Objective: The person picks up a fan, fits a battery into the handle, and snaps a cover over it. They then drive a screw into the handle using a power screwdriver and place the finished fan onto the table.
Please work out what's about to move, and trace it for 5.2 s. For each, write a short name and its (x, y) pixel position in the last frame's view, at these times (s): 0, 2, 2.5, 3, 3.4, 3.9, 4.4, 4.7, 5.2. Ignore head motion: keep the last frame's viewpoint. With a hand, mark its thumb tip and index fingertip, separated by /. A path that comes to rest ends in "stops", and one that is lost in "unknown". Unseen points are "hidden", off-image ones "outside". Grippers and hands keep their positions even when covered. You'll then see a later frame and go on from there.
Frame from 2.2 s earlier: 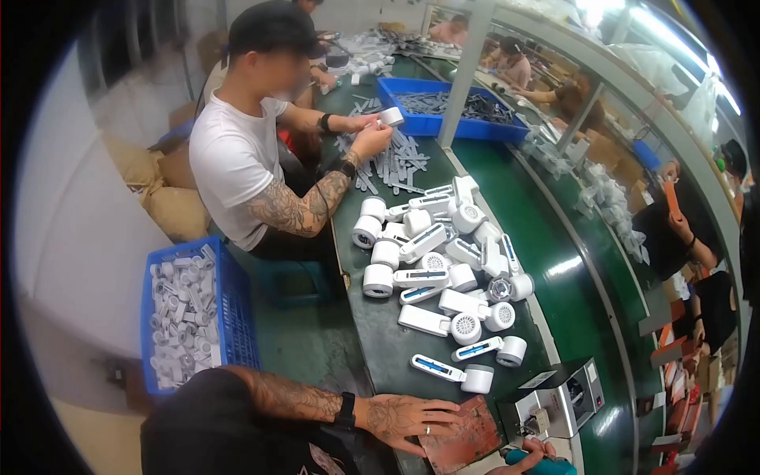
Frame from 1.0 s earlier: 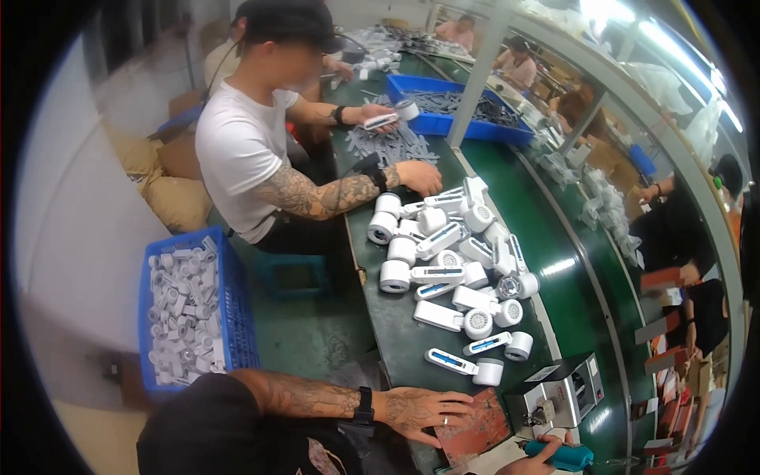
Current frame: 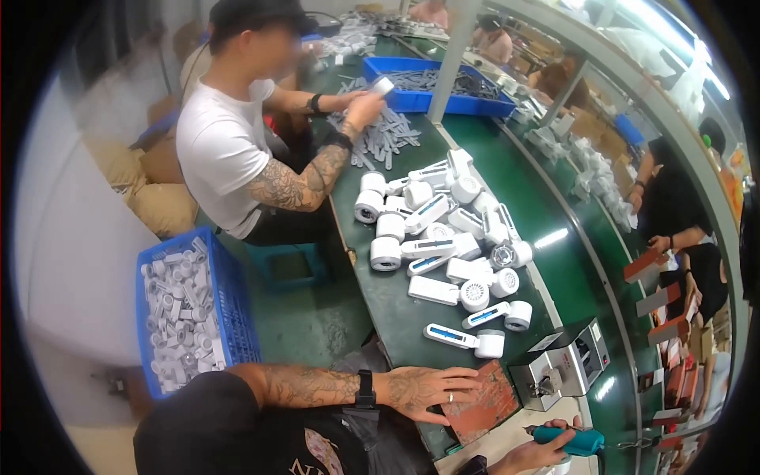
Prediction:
teal power screwdriver: (570, 441) (565, 470) (554, 472) (575, 400) stops
white handheld fan: hidden (498, 428) (489, 406) (493, 420) (488, 414) (485, 414) (485, 413) (483, 415) (479, 414)
white handle cover: hidden (486, 419) (467, 421) (479, 440) (479, 437) (481, 447) (474, 453) (482, 454) (492, 455)
left hand: (449, 419)/(478, 396) (478, 430)/(502, 412) (487, 409)/(483, 409) (483, 415)/(494, 424) (476, 410)/(493, 419) (476, 406)/(492, 420) (478, 405)/(495, 420) (482, 417)/(496, 421) (479, 421)/(490, 423)
right hand: (576, 431)/(579, 418) outside/(572, 445) outside (471, 432)/(503, 426) (467, 433)/(502, 425) (467, 440)/(506, 435) (467, 443)/(498, 429) (475, 445)/(497, 433) (476, 452)/(512, 437)

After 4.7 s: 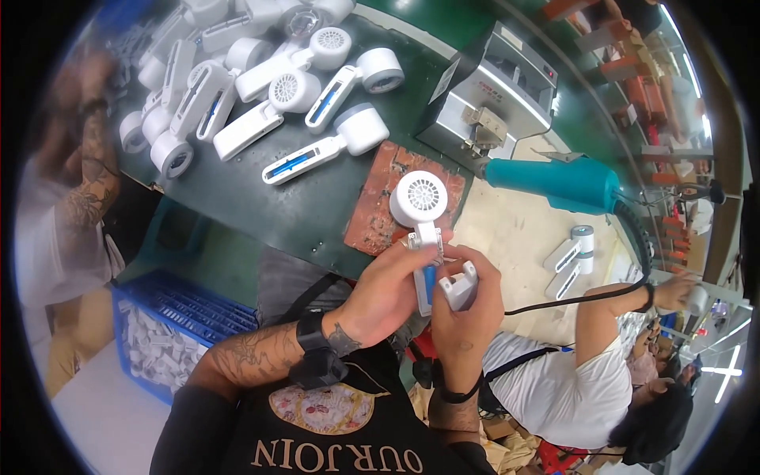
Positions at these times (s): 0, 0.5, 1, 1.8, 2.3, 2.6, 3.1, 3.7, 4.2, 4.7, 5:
teal power screwdriver: (553, 183) (553, 183) (553, 183) (553, 183) (553, 183) (557, 192) (569, 280) (551, 275) (507, 302) (607, 172) (579, 115)
white handheld fan: (425, 234) (420, 235) (424, 231) (416, 202) (407, 190) (374, 175) (458, 231) (454, 236) (460, 254) (458, 216) (459, 210)
white handle cover: (460, 286) (472, 285) (434, 267) (430, 243) (396, 221) (359, 198) hidden hidden hidden hidden hidden
left hand: (425, 241)/(448, 230) (425, 247)/(444, 235) (403, 224)/(445, 231) (428, 211)/(453, 198) (424, 229)/(425, 208) (380, 213)/(374, 181) (441, 246)/(452, 209) (445, 237)/(458, 203) (450, 252)/(457, 224) (442, 219)/(457, 185) (445, 223)/(455, 190)
right hand: (443, 277)/(460, 250) (449, 292)/(484, 246) (421, 266)/(450, 244) (438, 272)/(418, 273) (518, 267)/(535, 251) (524, 180)/(544, 157) (553, 268)/(559, 237) (549, 281)/(544, 247) (589, 322)/(567, 274) (604, 163)/(565, 124) (557, 93)/(530, 96)

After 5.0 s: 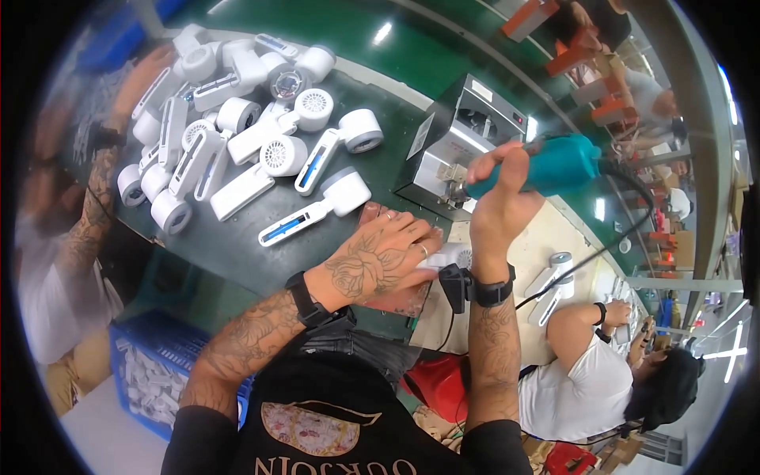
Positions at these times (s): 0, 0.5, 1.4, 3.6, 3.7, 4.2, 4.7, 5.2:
teal power screwdriver: (544, 167) (548, 240) (533, 232) (545, 365) (527, 344) (537, 392) (551, 369) (582, 242)
white handheld fan: (439, 258) (435, 261) (435, 262) (139, 87) hidden hidden hidden (120, 124)
white handheld fan: (551, 274) (551, 274) (551, 274) (551, 274) (551, 274) (559, 257) (544, 271) (447, 273)
left hand: (427, 270)/(435, 239) (426, 273)/(438, 235) (427, 273)/(434, 235) (121, 126)/(116, 113) (102, 133)/(98, 117) (546, 266)/(546, 245) (520, 272)/(515, 255) (422, 275)/(432, 246)
right hand: (522, 149)/(499, 151) (536, 230)/(504, 203) (509, 218)/(486, 217) (527, 362)/(513, 324) (516, 359)/(507, 319) (516, 398)/(509, 359) (535, 370)/(527, 337) (575, 226)/(542, 198)

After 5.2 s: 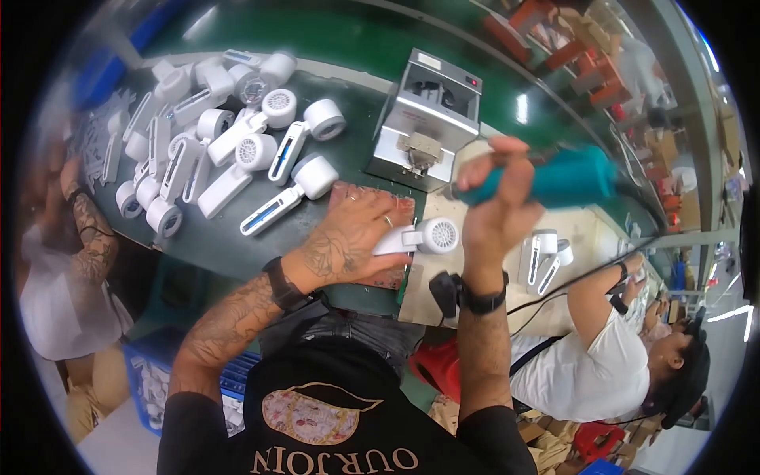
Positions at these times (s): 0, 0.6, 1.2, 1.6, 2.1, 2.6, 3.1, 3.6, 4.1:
teal power screwdriver: (546, 182) (501, 156) (495, 190) (504, 167) (502, 152) (499, 217) (491, 216) (532, 279) (521, 285)
white handheld fan: (417, 239) (406, 228) (405, 228) (407, 228) (405, 228) (403, 225) (402, 235) (191, 123) (101, 143)
left hand: (400, 248)/(405, 218) (402, 246)/(408, 208) (402, 246)/(408, 210) (403, 245)/(406, 208) (401, 243)/(408, 208) (397, 237)/(408, 208) (402, 246)/(405, 219) (217, 149)/(212, 128) (127, 137)/(109, 135)
right hand: (530, 163)/(497, 145) (466, 137)/(449, 142) (462, 177)/(448, 182) (473, 146)/(457, 152) (469, 137)/(454, 141) (475, 209)/(458, 194) (480, 213)/(462, 206) (556, 286)/(533, 252) (508, 276)/(501, 254)

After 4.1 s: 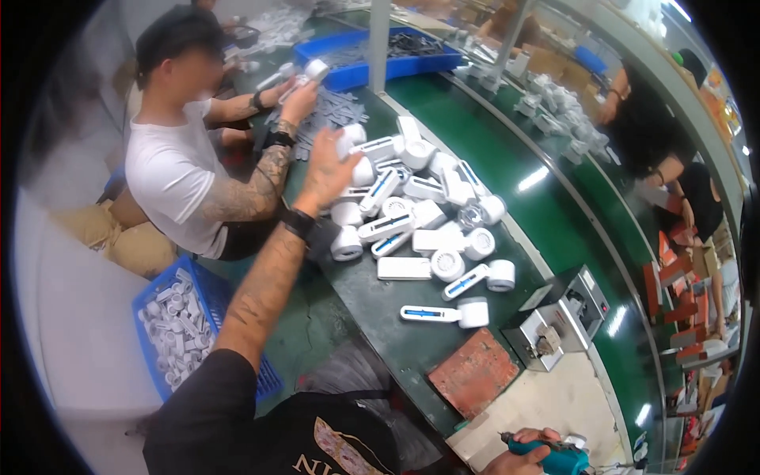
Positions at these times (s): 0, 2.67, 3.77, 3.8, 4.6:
teal power screwdriver: (551, 456) (543, 463) (543, 465) (542, 466) outside
right hand: (548, 447)/(551, 432) (529, 471)/(535, 447) (531, 463)/(540, 439) (531, 463)/(540, 440) outside/(522, 465)

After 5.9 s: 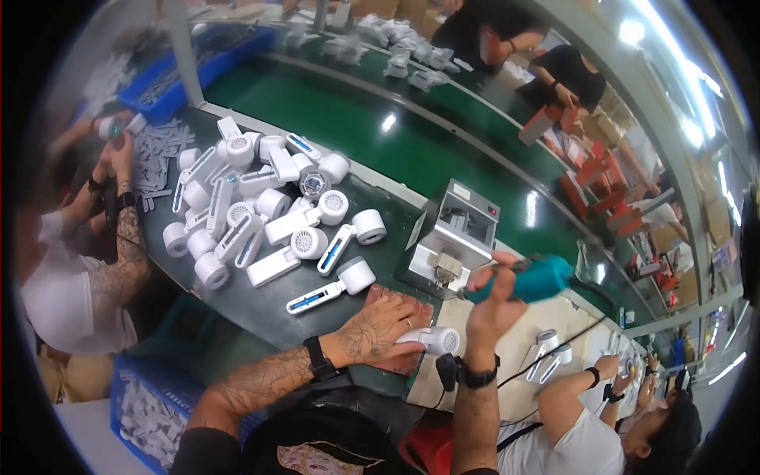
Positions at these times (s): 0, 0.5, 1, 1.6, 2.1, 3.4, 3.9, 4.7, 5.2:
teal power screwdriver: (526, 281) (508, 281) (501, 315) (495, 315) (507, 265) (493, 332) (510, 391) (514, 432) (530, 396)
white handheld fan: (427, 340) (429, 333) (426, 335) (427, 334) (429, 332) (420, 333) (194, 175) hidden hidden
white handheld fan: (541, 351) (541, 351) (541, 351) (541, 351) (541, 351) hidden hidden (529, 339) (522, 352)
left hand: (420, 346)/(427, 320) (420, 341)/(426, 311) (421, 343)/(425, 317) (423, 343)/(425, 317) (419, 338)/(426, 313) (414, 338)/(421, 316) (198, 199)/(190, 183) (538, 359)/(532, 340) (510, 356)/(508, 345)
right hand: (511, 272)/(498, 258) (488, 270)/(476, 265) (485, 309)/(473, 299) (466, 311)/(465, 305) (486, 253)/(478, 249) (472, 326)/(465, 323) (505, 403)/(486, 368) (487, 436)/(489, 408) (514, 393)/(513, 376)

